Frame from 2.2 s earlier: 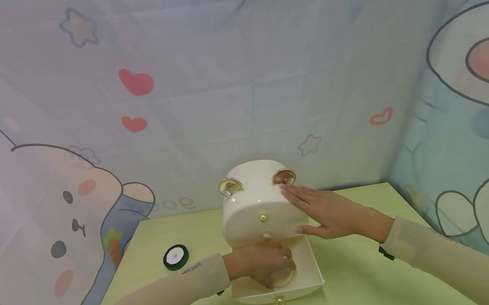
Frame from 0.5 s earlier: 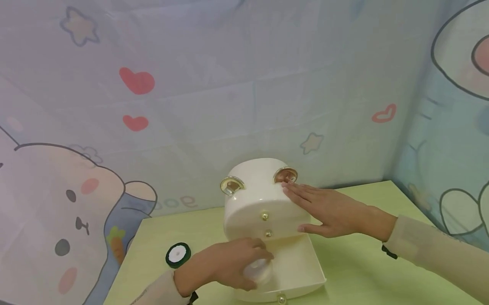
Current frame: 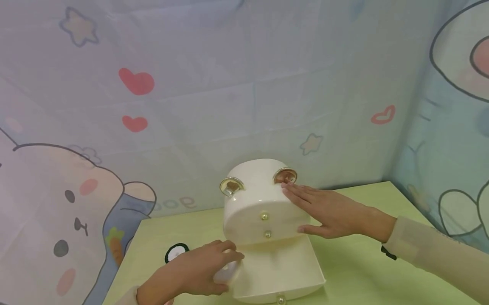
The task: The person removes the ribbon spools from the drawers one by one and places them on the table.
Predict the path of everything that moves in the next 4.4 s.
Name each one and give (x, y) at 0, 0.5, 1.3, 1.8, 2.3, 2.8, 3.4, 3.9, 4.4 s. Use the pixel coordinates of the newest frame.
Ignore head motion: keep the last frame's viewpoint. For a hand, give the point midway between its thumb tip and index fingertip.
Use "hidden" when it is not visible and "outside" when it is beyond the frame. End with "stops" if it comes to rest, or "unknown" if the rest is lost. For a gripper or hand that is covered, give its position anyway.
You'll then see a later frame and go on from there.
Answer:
cream ribbon spool: (227, 270) (203, 269) (190, 271) (189, 274) (192, 277) (192, 277) (192, 277) (195, 277) hidden
left hand: (234, 266) (213, 264) (198, 263) (198, 265) (202, 270) (202, 271) (203, 271) (209, 267) (233, 274)

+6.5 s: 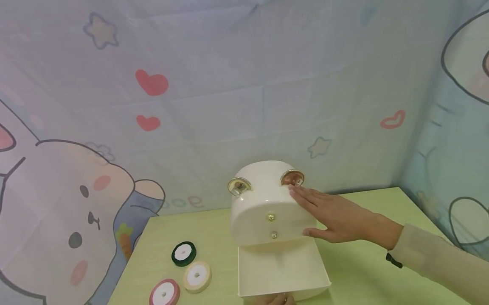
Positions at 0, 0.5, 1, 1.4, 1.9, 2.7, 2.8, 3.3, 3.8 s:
white drawer with pearl knob: (283, 271) (283, 271) (280, 266) (278, 263) (277, 258) (278, 252) (277, 251) (275, 249) (275, 247)

